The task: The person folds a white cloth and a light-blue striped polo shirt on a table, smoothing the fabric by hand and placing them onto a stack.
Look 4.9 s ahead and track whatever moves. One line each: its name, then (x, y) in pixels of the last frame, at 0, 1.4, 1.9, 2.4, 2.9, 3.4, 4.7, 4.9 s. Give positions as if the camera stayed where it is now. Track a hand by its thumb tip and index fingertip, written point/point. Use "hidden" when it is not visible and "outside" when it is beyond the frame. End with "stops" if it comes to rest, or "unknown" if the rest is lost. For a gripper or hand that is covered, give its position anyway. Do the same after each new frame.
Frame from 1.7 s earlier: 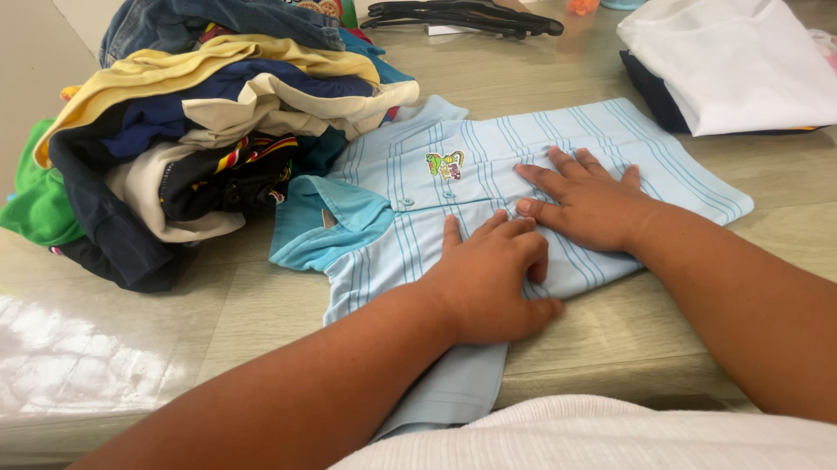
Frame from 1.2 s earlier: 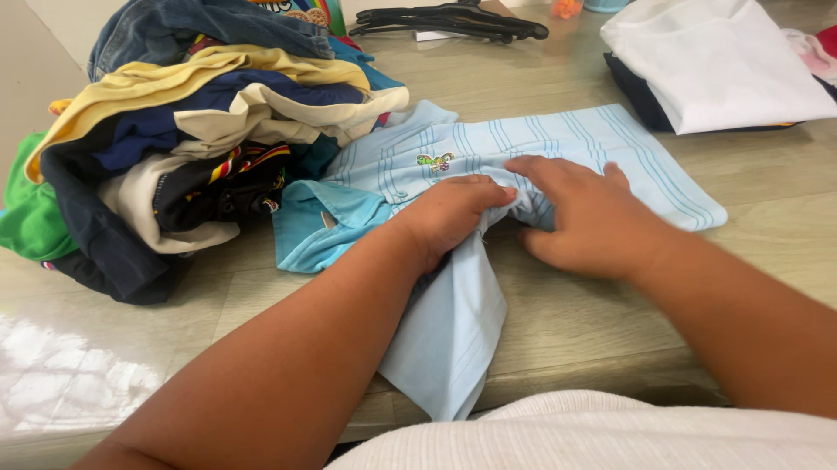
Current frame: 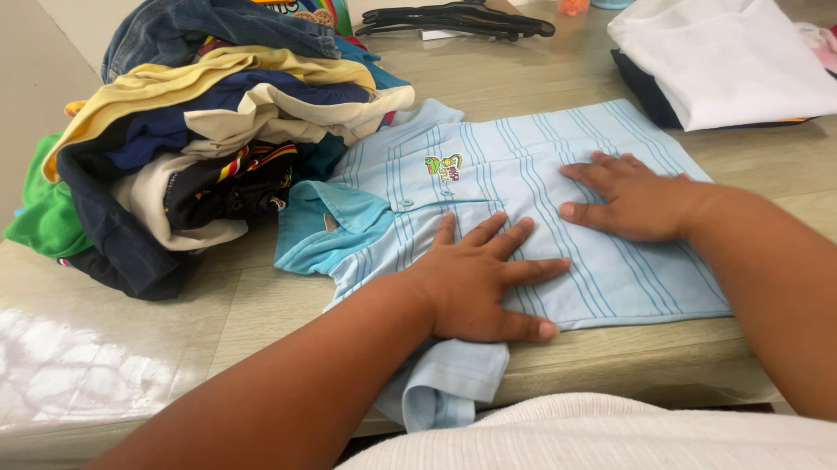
light-blue striped polo shirt: (517, 209) (508, 187) (494, 199) (492, 199) (493, 199) hidden (492, 199) (491, 196)
left hand: (553, 333)/(560, 264) (468, 242)/(435, 178) (465, 233)/(432, 180) (448, 222)/(425, 184) (443, 221)/(425, 188) unknown
right hand: (559, 209)/(566, 167) (441, 213)/(442, 174) (532, 183)/(554, 147) stops

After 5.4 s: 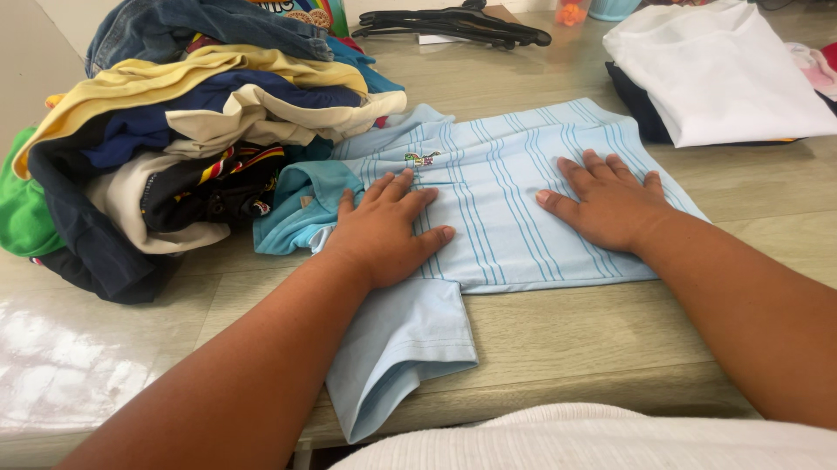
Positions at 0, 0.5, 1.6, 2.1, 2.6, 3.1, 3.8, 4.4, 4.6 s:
light-blue striped polo shirt: (500, 211) (514, 221) (491, 217) (496, 230) (511, 244) (506, 243) (499, 280) (500, 268) (505, 275)
left hand: (451, 233)/(433, 192) (506, 266)/(475, 210) (449, 263)/(415, 201) (446, 282)/(416, 217) (473, 300)/(437, 230) (466, 226)/(436, 179) (461, 263)/(430, 205) (468, 260)/(432, 203) (477, 268)/(441, 206)
right hand: (541, 196)/(561, 162) (563, 210)/(579, 171) (501, 221)/(500, 181) (565, 214)/(575, 178) (580, 233)/(591, 192) (581, 236)/(589, 196) (444, 245)/(444, 212) (508, 194)/(515, 162) (529, 199)/(541, 167)

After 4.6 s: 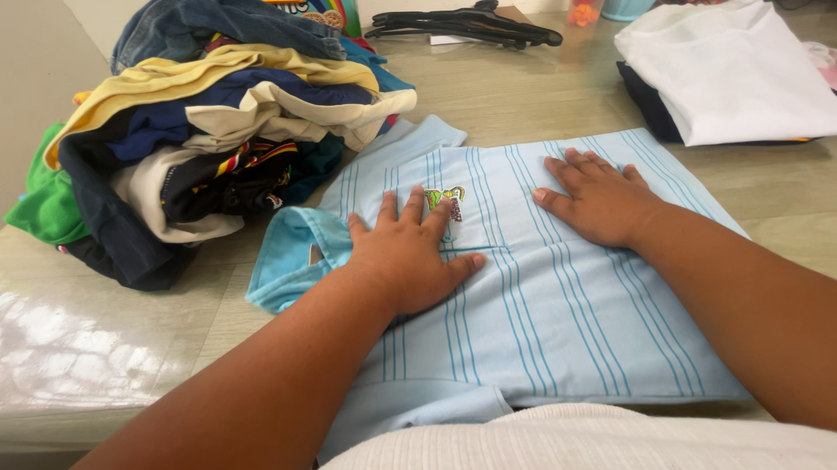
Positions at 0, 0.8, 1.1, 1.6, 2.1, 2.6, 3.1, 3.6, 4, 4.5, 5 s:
light-blue striped polo shirt: (513, 269) (526, 278) (524, 280) (510, 286) (518, 276) (519, 279) (519, 285) (522, 275) (546, 286) (522, 279) (519, 282)
left hand: (485, 260)/(449, 198) (473, 219)/(438, 172) (455, 216)/(416, 171) (423, 203)/(411, 172) (428, 202)/(414, 168) (427, 202)/(412, 168) (429, 200)/(412, 167) (442, 204)/(419, 174) (546, 253)/(516, 201) (465, 265)/(437, 212) (421, 277)/(364, 226)
right hand: (538, 193)/(550, 161) (555, 210)/(566, 174) (561, 204)/(577, 169) (431, 234)/(431, 192) (514, 197)/(523, 160) (562, 177)/(588, 146) (450, 235)/(457, 191) (526, 210)/(545, 170) (532, 212)/(548, 173) stops

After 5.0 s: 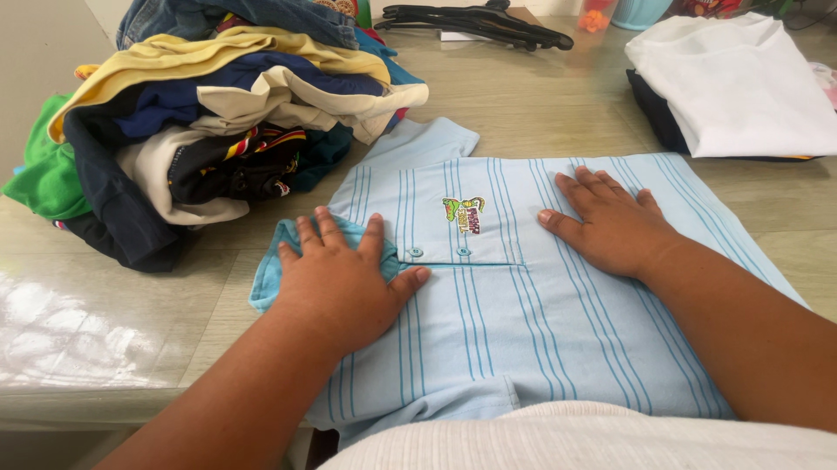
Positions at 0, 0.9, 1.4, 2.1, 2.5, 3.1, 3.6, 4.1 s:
light-blue striped polo shirt: (526, 277) (555, 302) (529, 290) stops
left hand: (426, 268)/(372, 216) (562, 280)/(527, 209) (487, 237)/(442, 186) (448, 227)/(418, 188) (436, 221)/(416, 187) (436, 219)/(416, 185) (468, 227)/(471, 204) (593, 218)/(545, 174)
right hand: (544, 215)/(560, 179) (543, 215)/(561, 178) (546, 216)/(563, 181) (456, 255)/(463, 208) (473, 231)/(477, 187) (515, 207)/(533, 170) (441, 241)/(445, 199) (458, 278)/(456, 204)

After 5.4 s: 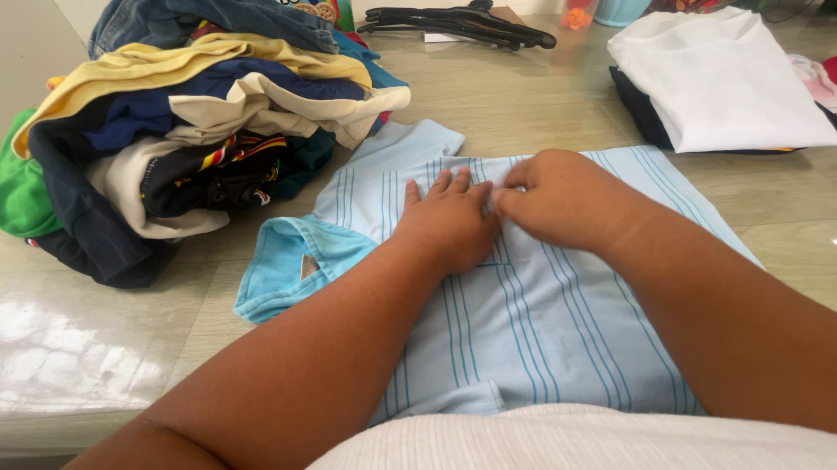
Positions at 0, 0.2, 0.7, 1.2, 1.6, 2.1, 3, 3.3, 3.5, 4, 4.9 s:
light-blue striped polo shirt: (513, 279) (513, 279) (513, 279) (513, 279) (513, 279) (513, 279) (513, 279) (513, 279) (510, 284) (520, 289) (532, 273)
left hand: (498, 206)/(489, 182) (499, 230)/(490, 181) (494, 229)/(483, 165) (513, 246)/(493, 183) (482, 229)/(457, 183) (429, 223)/(396, 181) (419, 218)/(396, 182) (417, 217)/(394, 181) (406, 216)/(385, 186) (393, 251)/(378, 235) (375, 185)/(379, 178)
right hand: (496, 198)/(504, 197) (399, 237)/(409, 195) (386, 230)/(393, 206) (424, 215)/(428, 192) (490, 201)/(497, 167) (566, 194)/(588, 162) (460, 213)/(469, 177) (521, 201)/(537, 166) (556, 205)/(565, 170) (611, 238)/(619, 222) (659, 134)/(658, 147)

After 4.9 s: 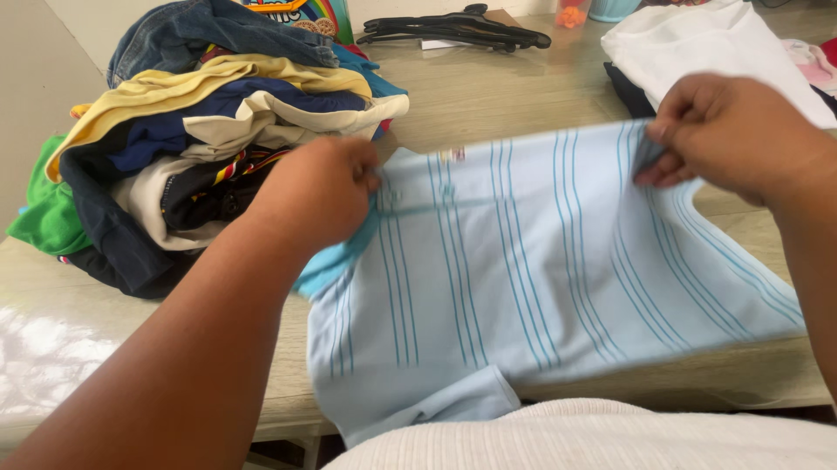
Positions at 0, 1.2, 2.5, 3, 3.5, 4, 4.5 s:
light-blue striped polo shirt: (513, 255) (508, 194) (506, 207) (504, 210) (501, 204) (497, 205) (488, 214)
left hand: (375, 189)/(378, 182) (425, 239)/(398, 231) (478, 232)/(470, 198) (477, 236)/(468, 201) (474, 233)/(462, 195) (455, 238)/(444, 197) (389, 218)/(352, 178)
right hand: (651, 126)/(652, 139) (622, 199)/(647, 180) (570, 214)/(566, 186) (654, 202)/(661, 198) (601, 189)/(617, 154) (466, 244)/(469, 200) (469, 243)/(472, 202)

